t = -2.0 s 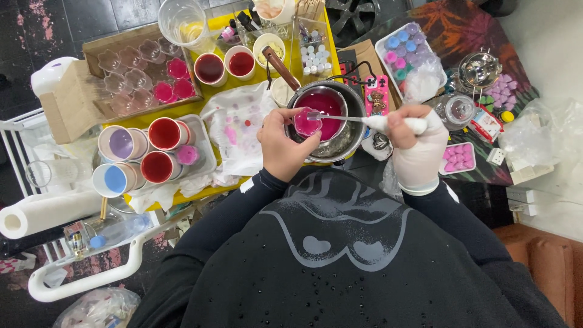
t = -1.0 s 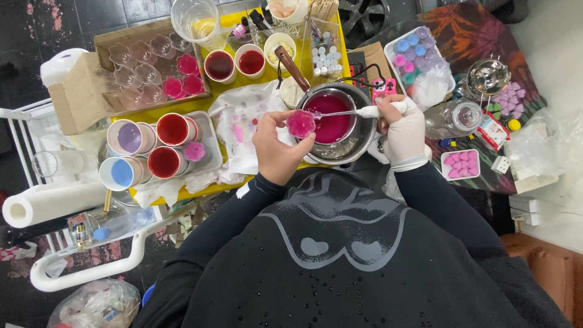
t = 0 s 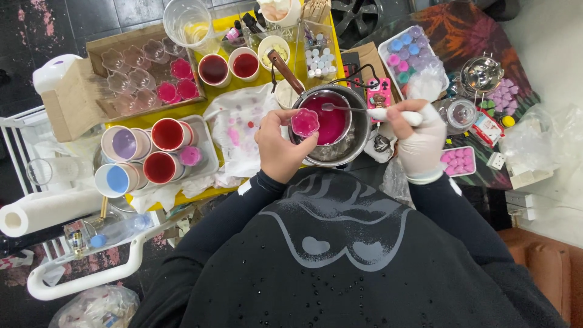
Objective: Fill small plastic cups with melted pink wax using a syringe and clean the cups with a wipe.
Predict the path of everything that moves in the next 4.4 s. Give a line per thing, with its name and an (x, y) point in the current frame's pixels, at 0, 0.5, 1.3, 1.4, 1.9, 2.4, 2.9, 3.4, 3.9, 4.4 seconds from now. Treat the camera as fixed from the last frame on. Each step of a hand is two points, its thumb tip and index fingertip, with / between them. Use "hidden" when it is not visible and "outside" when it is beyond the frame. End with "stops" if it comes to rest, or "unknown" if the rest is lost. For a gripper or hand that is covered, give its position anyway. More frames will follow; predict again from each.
long metal spoon with white wrapped handle: (372, 112) (358, 111) (371, 130) (380, 116) (356, 116) (378, 104) (378, 122) (355, 113) (375, 105) (369, 124)
right hand: (392, 112)/(395, 110) (381, 102)/(383, 104) (390, 140)/(398, 143) (410, 121)/(413, 120) (373, 109)/(374, 110) (411, 96)/(413, 98) (406, 129)/(409, 126) (369, 109)/(372, 107) (405, 98)/(407, 100) (394, 130)/(398, 127)

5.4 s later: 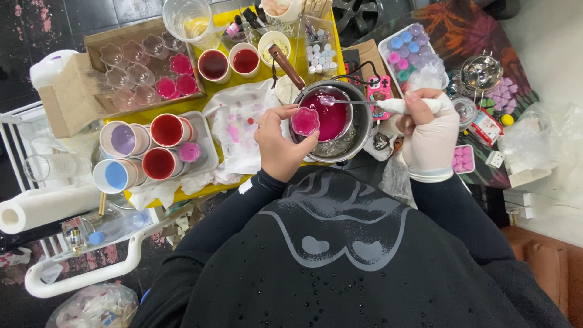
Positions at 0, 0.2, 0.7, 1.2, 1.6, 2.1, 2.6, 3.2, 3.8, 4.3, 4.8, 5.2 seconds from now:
flower-shaped plastic cup of pink wax: (305, 121) (309, 122) (309, 122) (304, 121) (310, 122) (314, 122) (306, 121) (309, 121) (304, 109) (289, 108) (276, 127) (261, 136)
long metal spoon with white wrapped handle: (379, 104) (374, 117) (375, 111) (356, 112) (381, 106) (372, 128) (359, 111) (376, 110) (406, 106) (360, 107) (361, 109) (363, 112)
left hand: (314, 133)/(296, 113) (318, 134)/(301, 114) (318, 136)/(301, 115) (313, 134)/(296, 114) (319, 136)/(301, 115) (321, 135)/(306, 113) (315, 134)/(300, 114) (318, 134)/(301, 115) (309, 122)/(294, 100) (299, 124)/(281, 95) (286, 137)/(265, 119) (270, 143)/(254, 128)
right hand: (412, 96)/(414, 98) (406, 108)/(408, 109) (398, 108)/(401, 106) (377, 102)/(379, 103) (414, 100)/(417, 102) (396, 135)/(401, 136) (373, 106)/(375, 104) (409, 103)/(411, 105) (436, 114)/(443, 114) (376, 109)/(378, 108) stops

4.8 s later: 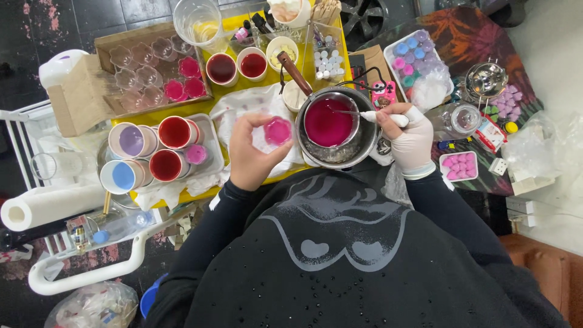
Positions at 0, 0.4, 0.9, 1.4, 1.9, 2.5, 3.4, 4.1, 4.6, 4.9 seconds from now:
flower-shaped plastic cup of pink wax: (278, 131) (262, 139) (268, 137) (266, 137) (266, 135) (264, 137) (293, 132) (297, 129) (321, 123) (314, 122)
long metal spoon with white wrapped handle: (363, 115) (365, 118) (366, 118) (366, 118) (367, 119) (369, 117) (359, 111) (374, 110) (375, 124) (397, 112)
left hand: (288, 142)/(267, 123) (271, 146)/(256, 131) (277, 149)/(264, 131) (277, 152)/(258, 125) (275, 147)/(259, 129) (274, 147)/(258, 128) (304, 148)/(287, 124) (307, 144)/(289, 123) (329, 138)/(312, 115) (323, 137)/(305, 115)
right hand: (381, 116)/(383, 113) (381, 118)/(385, 115) (382, 117)/(385, 114) (382, 119)/(385, 115) (382, 120)/(385, 117) (386, 118)/(389, 113) (375, 108)/(378, 104) (401, 101)/(399, 102) (404, 121)/(405, 118) (428, 112)/(431, 111)

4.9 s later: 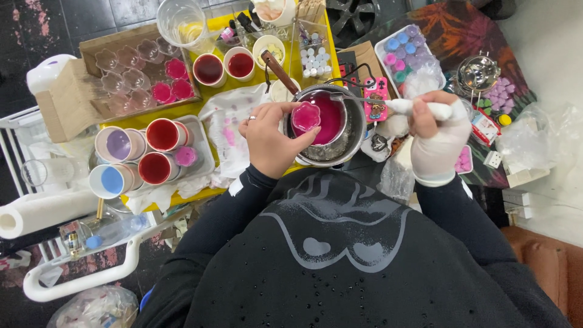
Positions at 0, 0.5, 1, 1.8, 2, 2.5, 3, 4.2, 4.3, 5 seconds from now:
flower-shaped plastic cup of pink wax: (306, 117) (289, 120) (300, 122) (301, 122) (297, 123) (303, 122) (308, 118) (278, 121) stops
long metal spoon with white wrapped handle: (389, 104) (350, 113) (374, 108) (356, 112) (353, 113) (376, 105) (383, 111) (345, 120) (347, 128) (337, 121)
left hand: (315, 132)/(297, 110) (301, 135)/(281, 114) (309, 136)/(291, 116) (310, 137)/(292, 115) (306, 137)/(287, 117) (312, 136)/(295, 115) (317, 134)/(298, 112) (291, 134)/(270, 115) stops
right hand: (419, 103)/(422, 102) (371, 102)/(370, 102) (408, 96)/(409, 98) (372, 106)/(375, 104) (369, 104)/(370, 103) (410, 94)/(411, 96) (410, 115)/(416, 113) (347, 130)/(350, 123) (348, 136)/(352, 131) (341, 128)/(345, 122)

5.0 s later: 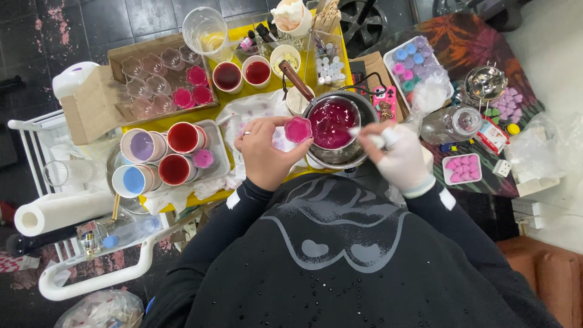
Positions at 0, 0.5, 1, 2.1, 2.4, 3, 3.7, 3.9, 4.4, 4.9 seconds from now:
flower-shaped plastic cup of pink wax: (297, 129) (295, 131) (294, 132) (292, 132) (291, 132) (293, 132) (300, 130) (305, 130) (325, 128) (312, 131)
long metal spoon with white wrapped handle: (356, 132) (355, 122) (360, 128) (346, 117) (364, 120) (362, 114) (370, 115) (382, 111) (378, 132) (363, 122)
left hand: (309, 142)/(290, 125) (306, 144)/(288, 127) (304, 144)/(286, 126) (304, 145)/(284, 127) (303, 144)/(284, 127) (305, 144)/(286, 127) (311, 143)/(292, 126) (315, 142)/(296, 123) (333, 142)/(315, 121) (321, 143)/(303, 124)
right hand: (361, 139)/(364, 134) (369, 123)/(367, 119) (371, 122)/(369, 122) (350, 125)/(353, 117) (372, 116)/(374, 113) (384, 107)/(383, 105) (394, 105)/(394, 104) (413, 100)/(413, 99) (402, 139)/(406, 136) (377, 115)/(378, 112)

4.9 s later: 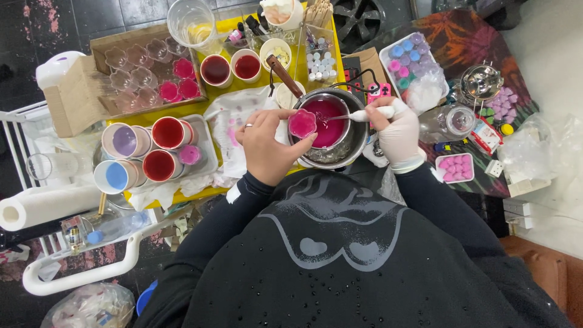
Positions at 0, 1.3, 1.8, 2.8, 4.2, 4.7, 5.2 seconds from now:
long metal spoon with white wrapped handle: (355, 116) (364, 113) (366, 109) (361, 115) (376, 113) (357, 120) (379, 112)
right hand: (369, 109)/(370, 106) (385, 110)/(386, 108) (389, 100)/(390, 101) (379, 112)/(381, 109) (399, 114)/(401, 112) (381, 110)/(382, 110) (412, 102)/(414, 103)

